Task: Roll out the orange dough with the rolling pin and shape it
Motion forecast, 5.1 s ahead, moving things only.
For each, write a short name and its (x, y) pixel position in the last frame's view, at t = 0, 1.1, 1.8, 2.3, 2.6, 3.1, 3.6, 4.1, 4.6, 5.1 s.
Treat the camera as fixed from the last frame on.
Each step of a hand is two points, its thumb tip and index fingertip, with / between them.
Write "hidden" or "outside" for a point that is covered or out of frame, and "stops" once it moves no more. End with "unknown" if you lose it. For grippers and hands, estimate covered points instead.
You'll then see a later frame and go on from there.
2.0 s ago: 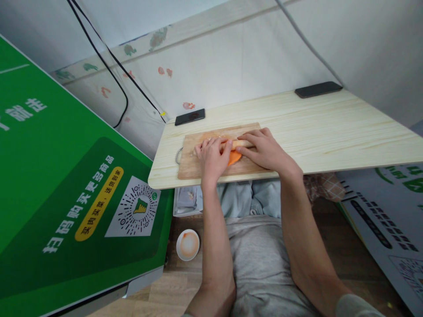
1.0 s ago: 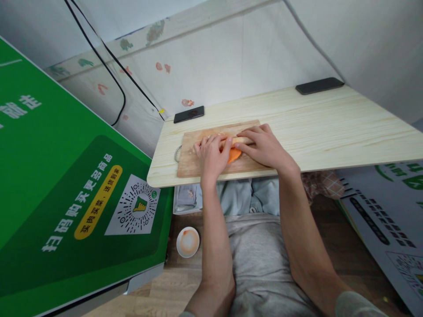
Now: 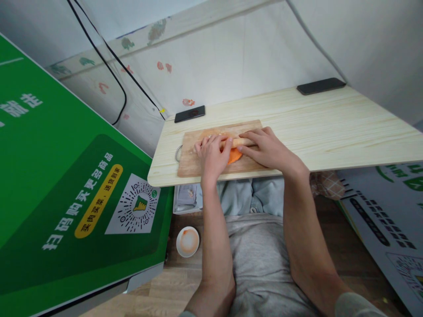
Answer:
right hand: (238, 148)/(236, 139) (238, 146)/(235, 139) (236, 143)/(234, 138) (234, 141)/(233, 136) (235, 140)/(234, 137) (235, 139)/(233, 137) (236, 138)/(233, 138) (236, 140)/(233, 138) (239, 148)/(236, 139) (238, 147)/(235, 139)

